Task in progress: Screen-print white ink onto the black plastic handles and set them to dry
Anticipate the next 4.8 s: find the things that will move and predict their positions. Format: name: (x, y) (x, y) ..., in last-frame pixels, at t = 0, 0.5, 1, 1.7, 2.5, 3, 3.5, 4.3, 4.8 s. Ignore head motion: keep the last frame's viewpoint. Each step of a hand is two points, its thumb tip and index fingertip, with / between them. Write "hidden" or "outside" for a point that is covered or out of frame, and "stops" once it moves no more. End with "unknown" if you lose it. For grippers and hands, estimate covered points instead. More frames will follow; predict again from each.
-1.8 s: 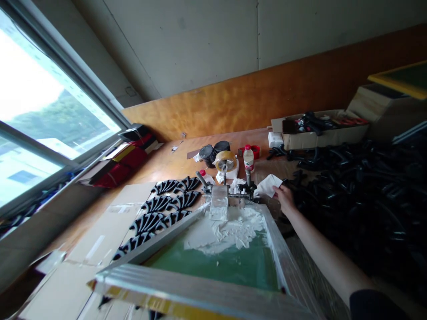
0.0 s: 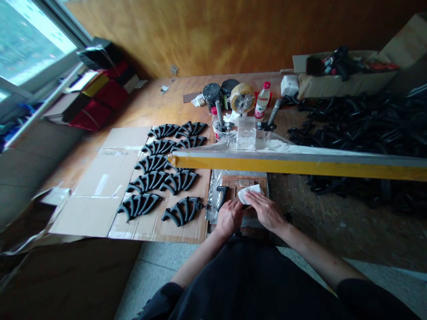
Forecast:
screen printing frame: (284, 156) (284, 156) (284, 156) (284, 156) (284, 156) (284, 156) (284, 156) (278, 155) (253, 197)
white wiping tissue: (249, 193) (301, 194) (308, 181) (246, 197) (245, 195) (316, 158) hidden hidden hidden
black plastic handle: (244, 207) (250, 200) hidden hidden hidden hidden hidden hidden hidden
black plastic handle: (222, 196) (222, 196) (221, 195) (235, 208) (237, 209) (270, 198) hidden hidden hidden
left hand: (243, 210)/(241, 211) (251, 209)/(249, 205) (225, 200)/(218, 195) (239, 210)/(239, 211) (239, 210)/(240, 210) (267, 203)/(267, 198) (262, 192)/(263, 189) (197, 155)/(209, 155) (215, 195)/(218, 188)
right hand: (256, 206)/(243, 198) (309, 192)/(306, 191) (311, 183)/(309, 184) (253, 208)/(242, 200) (251, 205)/(240, 198) (315, 164)/(309, 162) (325, 154)/(326, 146) (247, 194)/(239, 192) (286, 166)/(283, 161)

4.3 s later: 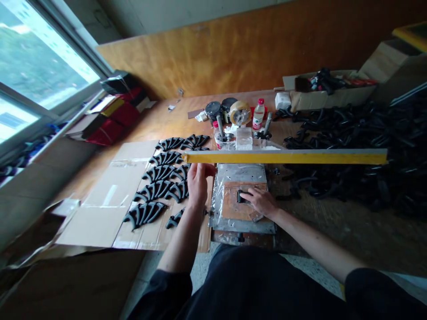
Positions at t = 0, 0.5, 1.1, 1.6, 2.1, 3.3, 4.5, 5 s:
screen printing frame: (270, 156) (255, 199) (254, 197) (255, 197) (298, 144) (252, 147) stops
flattened cardboard sheet: (137, 194) (137, 194) (137, 194) (137, 194) (137, 194) (137, 194) (120, 202) (135, 199)
ink-covered squeegee: (244, 139) (244, 139) (248, 208) (241, 188) (241, 135) (241, 135) (241, 135) hidden
black plastic handle: (244, 196) hidden hidden hidden (238, 199) (168, 226) (167, 220) (167, 220)
left hand: (202, 160)/(212, 160) (218, 198)/(221, 193) (224, 202)/(222, 195) (223, 201)/(221, 194) (200, 157)/(214, 155) (177, 223)/(176, 232) (120, 242)/(109, 248) (72, 229)/(71, 232)
right hand: (249, 199)/(241, 197) (284, 170)/(280, 166) (256, 204)/(249, 208) (244, 192)/(238, 186) (272, 173)/(275, 175) (283, 190)/(279, 181) (209, 243)/(210, 247) unknown

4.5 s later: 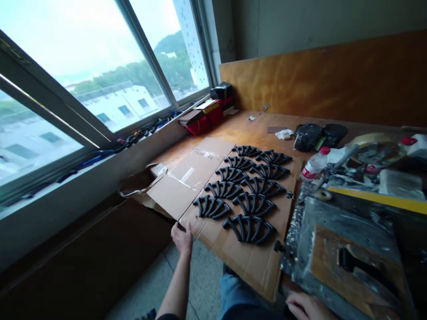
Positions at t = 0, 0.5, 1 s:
flattened cardboard sheet: (210, 191) (200, 186) (177, 180)
left hand: (189, 224)/(179, 223) (162, 191)/(160, 192) (132, 195)/(124, 198)

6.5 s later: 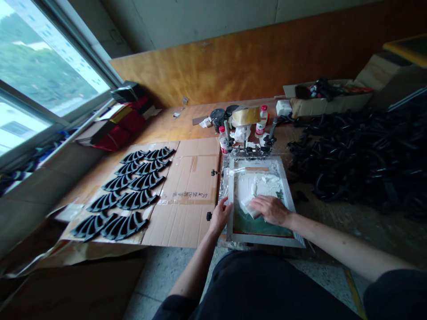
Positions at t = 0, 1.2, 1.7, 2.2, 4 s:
screen printing frame: (259, 200) (283, 152) (283, 152) (266, 199) (288, 153)
ink-covered squeegee: (252, 208) (248, 141) stops
right hand: (259, 206)/(253, 208) (279, 193)/(279, 197) (265, 198)/(256, 194) (283, 177)/(280, 174) (259, 198)/(262, 197)

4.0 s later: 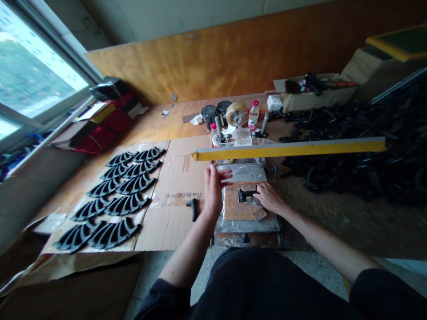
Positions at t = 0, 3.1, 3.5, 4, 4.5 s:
screen printing frame: (280, 148) (261, 194) (256, 195) (256, 196) (266, 188)
ink-covered squeegee: (243, 137) (243, 137) (245, 175) (244, 201) (243, 161)
black plastic handle: (248, 194) (189, 210) stops
left hand: (218, 169)/(227, 170) (217, 193)/(222, 189) (227, 202)/(223, 195) (226, 202)/(223, 196) (210, 184)/(220, 183)
right hand: (254, 194)/(256, 194) (284, 179)/(279, 177) (244, 180)/(242, 176) (254, 200)/(248, 202) (271, 145)/(270, 142)

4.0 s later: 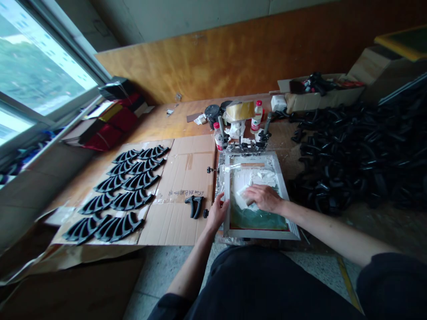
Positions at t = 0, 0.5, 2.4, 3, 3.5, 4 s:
screen printing frame: (258, 195) (267, 186) (264, 192) (256, 195) (257, 194) (282, 159)
ink-covered squeegee: (246, 198) (245, 160) (245, 160) (248, 201) (249, 202) (244, 144)
left hand: (228, 200)/(225, 194) (212, 181)/(222, 180) (219, 187)/(224, 184) (227, 200)/(225, 194) (228, 200)/(225, 194) (206, 159)/(222, 158)
right hand: (255, 199)/(249, 201) (274, 144)/(272, 142) (282, 174)/(276, 173) (258, 199)/(252, 202) (251, 200)/(245, 198) (276, 159)/(276, 164)

